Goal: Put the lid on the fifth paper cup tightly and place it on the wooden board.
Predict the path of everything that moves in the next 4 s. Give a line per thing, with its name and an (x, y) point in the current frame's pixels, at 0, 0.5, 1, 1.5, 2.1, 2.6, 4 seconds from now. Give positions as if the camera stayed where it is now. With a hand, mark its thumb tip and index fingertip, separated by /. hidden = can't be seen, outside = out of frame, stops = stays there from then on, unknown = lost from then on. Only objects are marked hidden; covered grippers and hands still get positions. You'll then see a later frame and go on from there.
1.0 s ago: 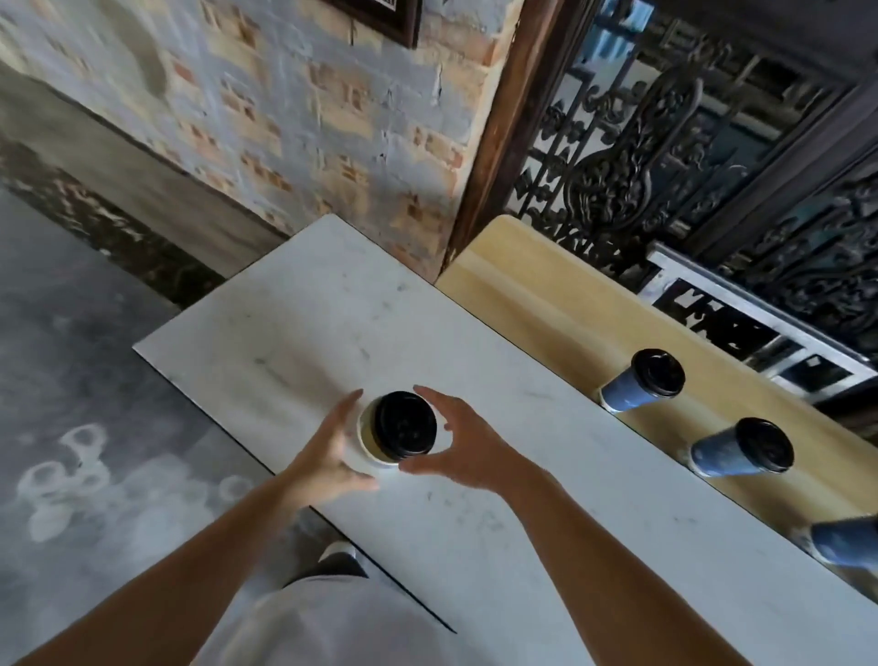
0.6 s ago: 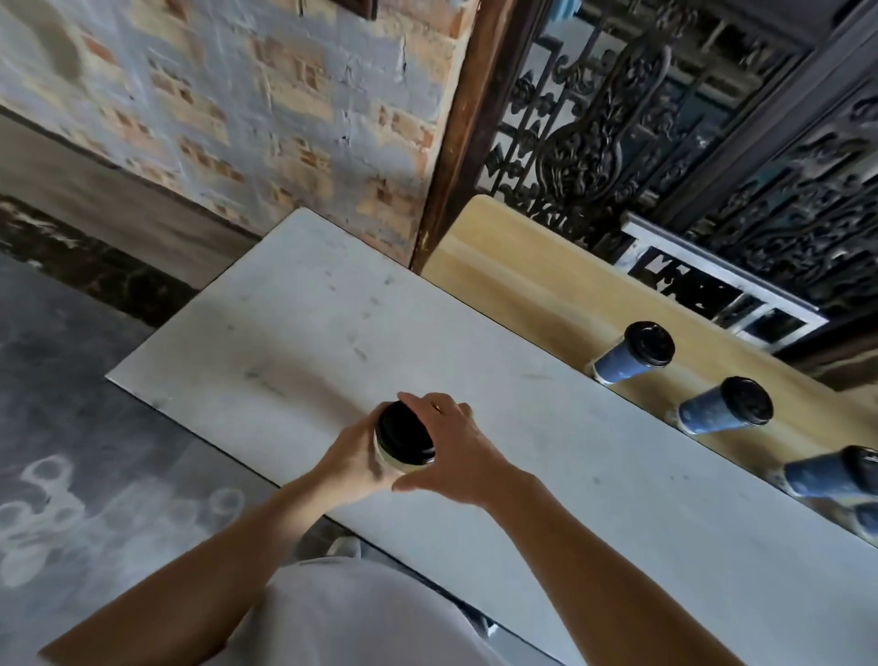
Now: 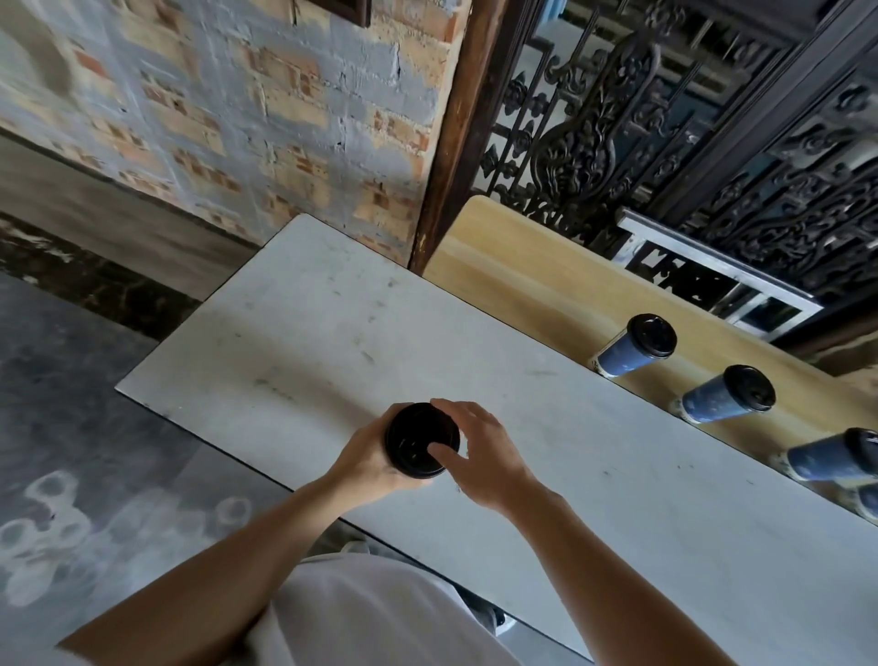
blue paper cup: (416, 446) (417, 449) (416, 450) (418, 444) (425, 453) (423, 451) (421, 471)
black plastic cup lid: (420, 439) (418, 443) (418, 444) (419, 438) (428, 447) (426, 443) (423, 465)
left hand: (437, 477)/(428, 414) (397, 424)/(421, 421) (393, 407)/(415, 418) (391, 407)/(414, 409) (404, 408)/(415, 418) (394, 417)/(418, 409) (407, 416)/(408, 436)
right hand: (434, 440)/(433, 397) (435, 435)/(435, 411) (449, 431)/(430, 430) (451, 431)/(436, 432) (460, 435)/(442, 433) (463, 444)/(444, 438) (467, 431)/(432, 445)

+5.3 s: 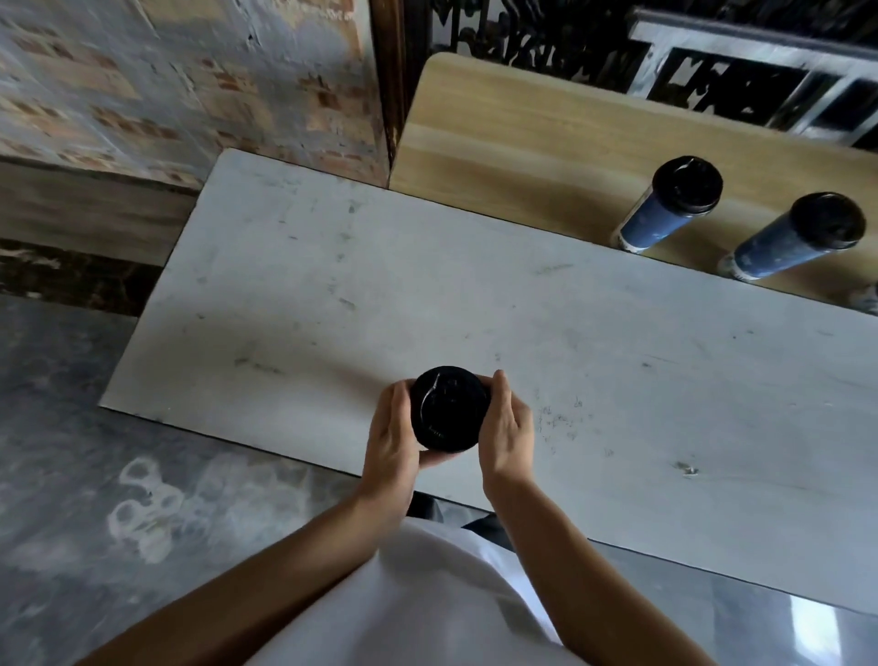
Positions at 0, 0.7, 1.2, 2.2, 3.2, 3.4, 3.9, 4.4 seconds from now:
blue paper cup: (449, 416) (478, 391) (531, 252) (581, 175) (581, 164) (576, 167) (581, 172) (521, 159)
black plastic cup lid: (449, 408) (474, 348) (494, 269) (547, 232) (545, 220) (541, 222) (545, 226) (469, 127)
left hand: (405, 382)/(432, 388) (420, 313)/(452, 340) (470, 366)/(433, 337) stops
right hand: (502, 372)/(461, 385) (463, 415)/(477, 356) (561, 267)/(533, 220) (603, 174)/(554, 158) (606, 165)/(561, 144) (602, 167)/(557, 146) (603, 169)/(562, 149) (497, 198)/(510, 134)

